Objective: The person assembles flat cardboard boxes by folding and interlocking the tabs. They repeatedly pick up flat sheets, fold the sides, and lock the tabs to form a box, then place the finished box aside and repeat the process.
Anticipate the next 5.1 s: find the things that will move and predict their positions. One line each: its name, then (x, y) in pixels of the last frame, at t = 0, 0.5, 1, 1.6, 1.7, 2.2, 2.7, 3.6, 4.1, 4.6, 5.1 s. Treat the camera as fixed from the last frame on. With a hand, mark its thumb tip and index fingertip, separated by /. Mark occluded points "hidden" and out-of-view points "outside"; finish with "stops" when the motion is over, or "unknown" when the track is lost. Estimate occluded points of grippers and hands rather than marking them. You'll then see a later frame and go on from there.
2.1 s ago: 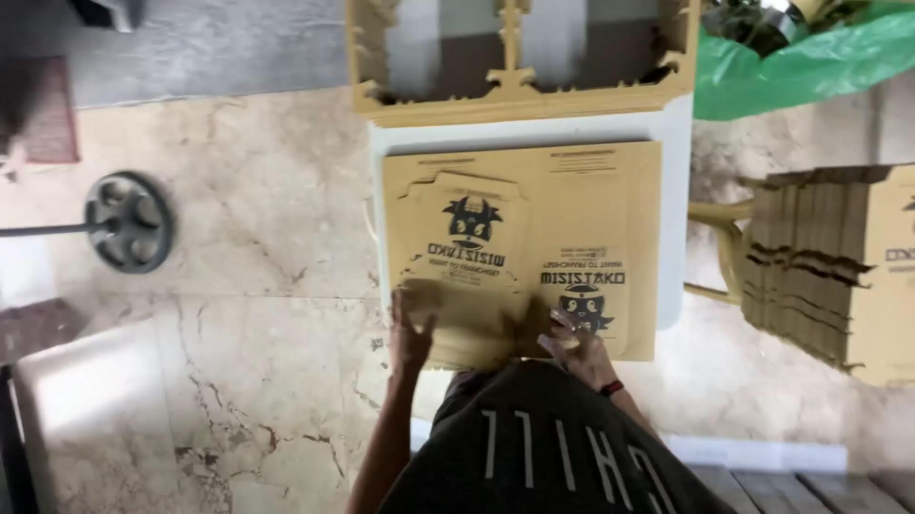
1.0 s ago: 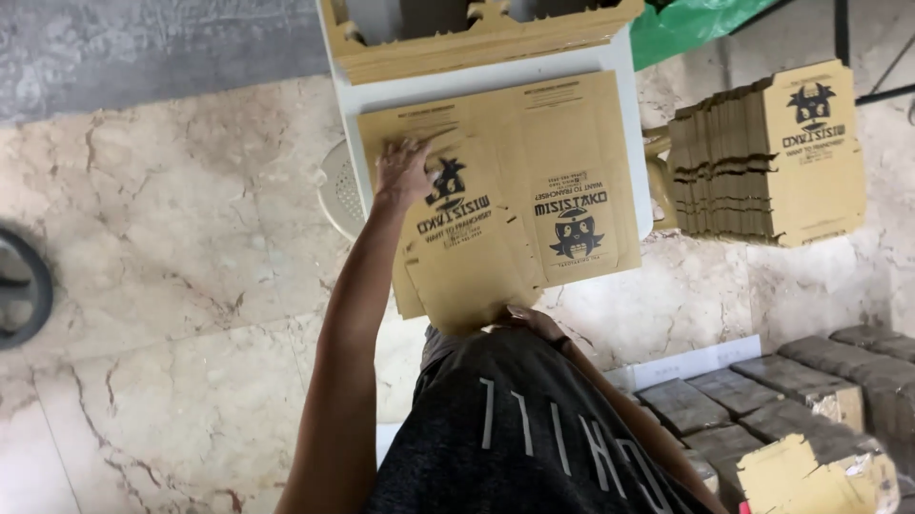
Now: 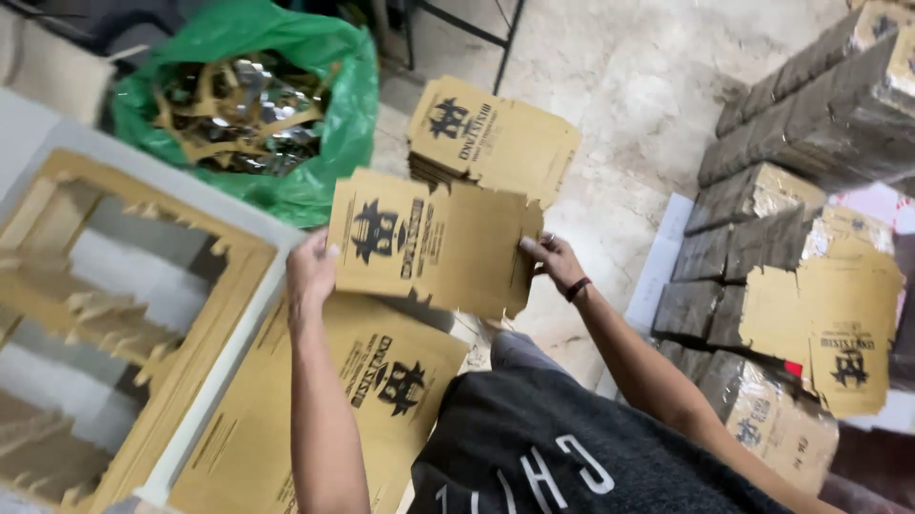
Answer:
bundle of cut-out cardboard box blanks: (435, 244) (490, 138) (490, 146) (490, 130) (490, 133) (491, 132) (499, 144) stops
printed die-cut cardboard sheets: (336, 407) (336, 407) (336, 407) (336, 407) (336, 407) (336, 407) (336, 407) (336, 407) (336, 407) (308, 420) (306, 423)
left hand: (336, 246)/(328, 228) (422, 125)/(398, 99) (508, 162)/(491, 186) (443, 117)/(429, 143) (447, 110)/(429, 146) (433, 113)/(421, 114) (411, 124)/(391, 120) outside outside outside outside
right hand: (518, 237)/(522, 238) (560, 157)/(580, 164) (524, 131)/(536, 122) (471, 67)/(468, 91) (467, 68)/(469, 83) (571, 128)/(580, 152) (590, 159)/(596, 162) (430, 348)/(434, 334) (434, 343)/(438, 332) (435, 340)/(437, 310) (415, 352)/(428, 331)

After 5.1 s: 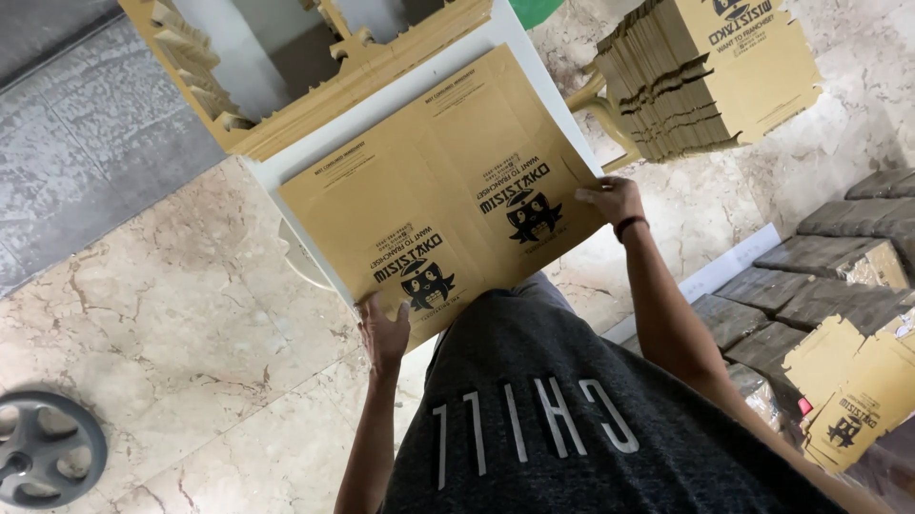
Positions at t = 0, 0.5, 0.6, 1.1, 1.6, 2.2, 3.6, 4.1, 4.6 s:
printed die-cut cardboard sheets: (443, 196) (444, 195) (444, 201) (455, 224) (464, 214) (521, 185) hidden hidden (502, 192)
left hand: (406, 303)/(382, 293) (385, 309)/(356, 293) (380, 312)/(354, 300) (387, 342)/(366, 331) (577, 256)/(570, 194) (591, 250)/(570, 179) unknown
right hand: (572, 194)/(588, 184) (580, 204)/(584, 207) (577, 203)/(582, 205) (594, 231)/(599, 245) (585, 257)/(580, 277) outside outside outside outside

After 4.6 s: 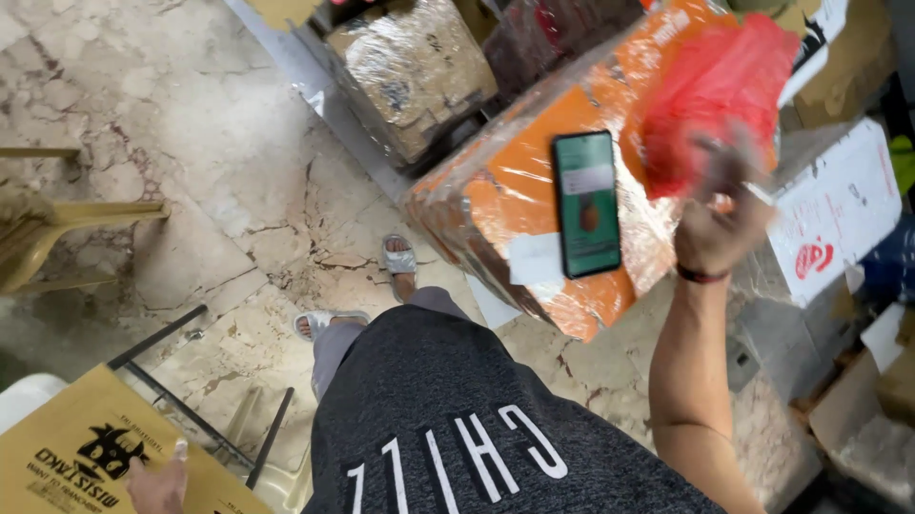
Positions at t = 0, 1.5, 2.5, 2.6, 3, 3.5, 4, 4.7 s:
printed die-cut cardboard sheets: (93, 464) outside outside outside outside outside outside outside
left hand: (178, 440)/(128, 464) (120, 429)/(49, 432) (95, 423)/(58, 417) (86, 433)/(37, 428) (63, 438)/outside (73, 461)/outside (27, 447)/outside (26, 427)/outside
right hand: (714, 164)/(736, 130) (116, 411)/(120, 400) (91, 414)/(116, 406) (90, 413)/(116, 392) (2, 450)/(48, 437) outside/(4, 475) outside/(28, 444) outside/(4, 460)

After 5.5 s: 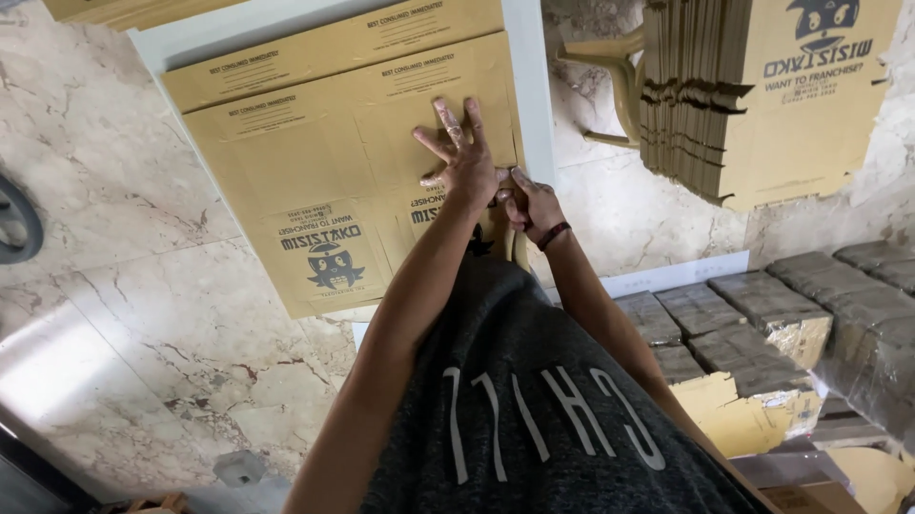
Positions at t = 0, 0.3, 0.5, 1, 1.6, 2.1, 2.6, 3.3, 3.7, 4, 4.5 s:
left hand: (470, 171)/(467, 100) (482, 179)/(469, 108) (488, 179)/(469, 109) (476, 176)/(469, 107) (470, 175)/(496, 141) (461, 160)/(498, 140) (494, 71)/(483, 52) (510, 106)/(487, 71) (478, 70)/(490, 63) (482, 68)/(499, 78) (399, 153)/(443, 105)
right hand: (514, 166)/(503, 196) (510, 170)/(513, 202) (504, 172)/(499, 203) (513, 171)/(507, 201) (482, 154)/(504, 187) (488, 147)/(497, 182) (492, 77)/(491, 95) (494, 81)/(485, 104) (484, 59)/(484, 92) (465, 70)/(477, 109) (456, 49)/(475, 70)

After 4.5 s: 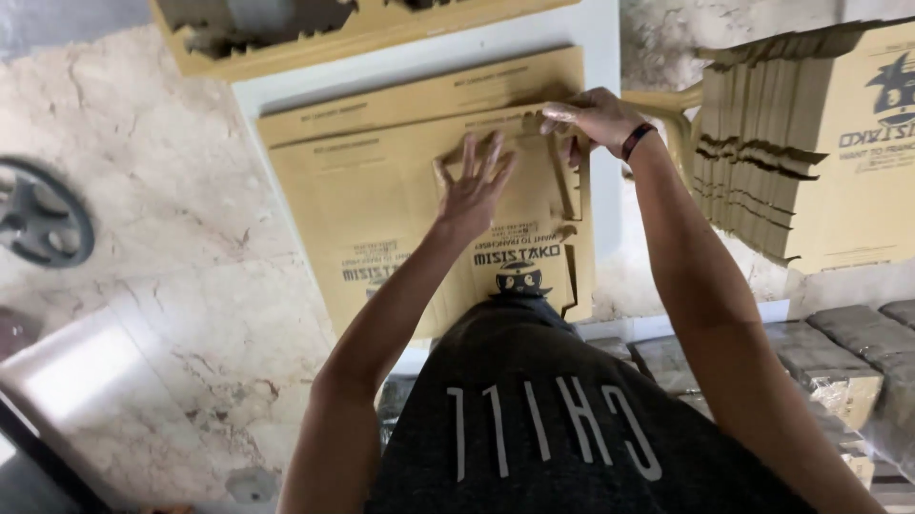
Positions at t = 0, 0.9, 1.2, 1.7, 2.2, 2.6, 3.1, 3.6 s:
printed die-cut cardboard sheets: (436, 221) (437, 223) (436, 231) (441, 230) (439, 240) (441, 235) stops
left hand: (469, 202)/(515, 159) (461, 204)/(516, 155) (458, 214)/(513, 178) (417, 319)/(426, 264) (427, 312)/(430, 248) (432, 311)/(429, 246) (442, 313)/(429, 247) (391, 296)/(415, 259)
right hand: (539, 112)/(551, 130) (660, 133)/(669, 127) (618, 320)/(614, 312) (432, 317)/(446, 322) (435, 319)/(447, 328) (434, 318)/(447, 328) (433, 324)/(440, 328) (385, 327)/(381, 328)

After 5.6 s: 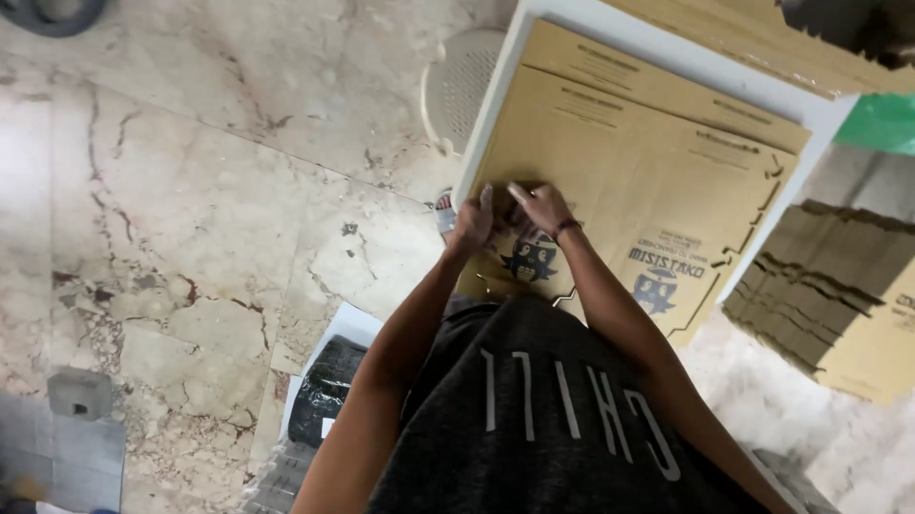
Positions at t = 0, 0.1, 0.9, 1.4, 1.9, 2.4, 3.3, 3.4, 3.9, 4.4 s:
printed die-cut cardboard sheets: (622, 207) (622, 202) (615, 200) (619, 191) (617, 194) (609, 201) (605, 210) (602, 209) (604, 205) (625, 222)
left hand: (499, 189)/(493, 210) (501, 190)/(499, 211) (506, 196)/(507, 199) (492, 163)/(499, 193) (536, 158)/(541, 182) (491, 168)/(494, 186) (503, 243)/(512, 256) (477, 243)/(481, 252) (589, 202)/(591, 154) (593, 210)/(628, 148)
right hand: (509, 184)/(534, 218) (499, 184)/(530, 216) (499, 190)/(516, 217) (510, 169)/(514, 194) (514, 154)/(505, 147) (502, 156)/(509, 176) (608, 248)/(583, 287) (590, 254)/(582, 282) (565, 259)/(550, 258) (608, 248)/(596, 255)

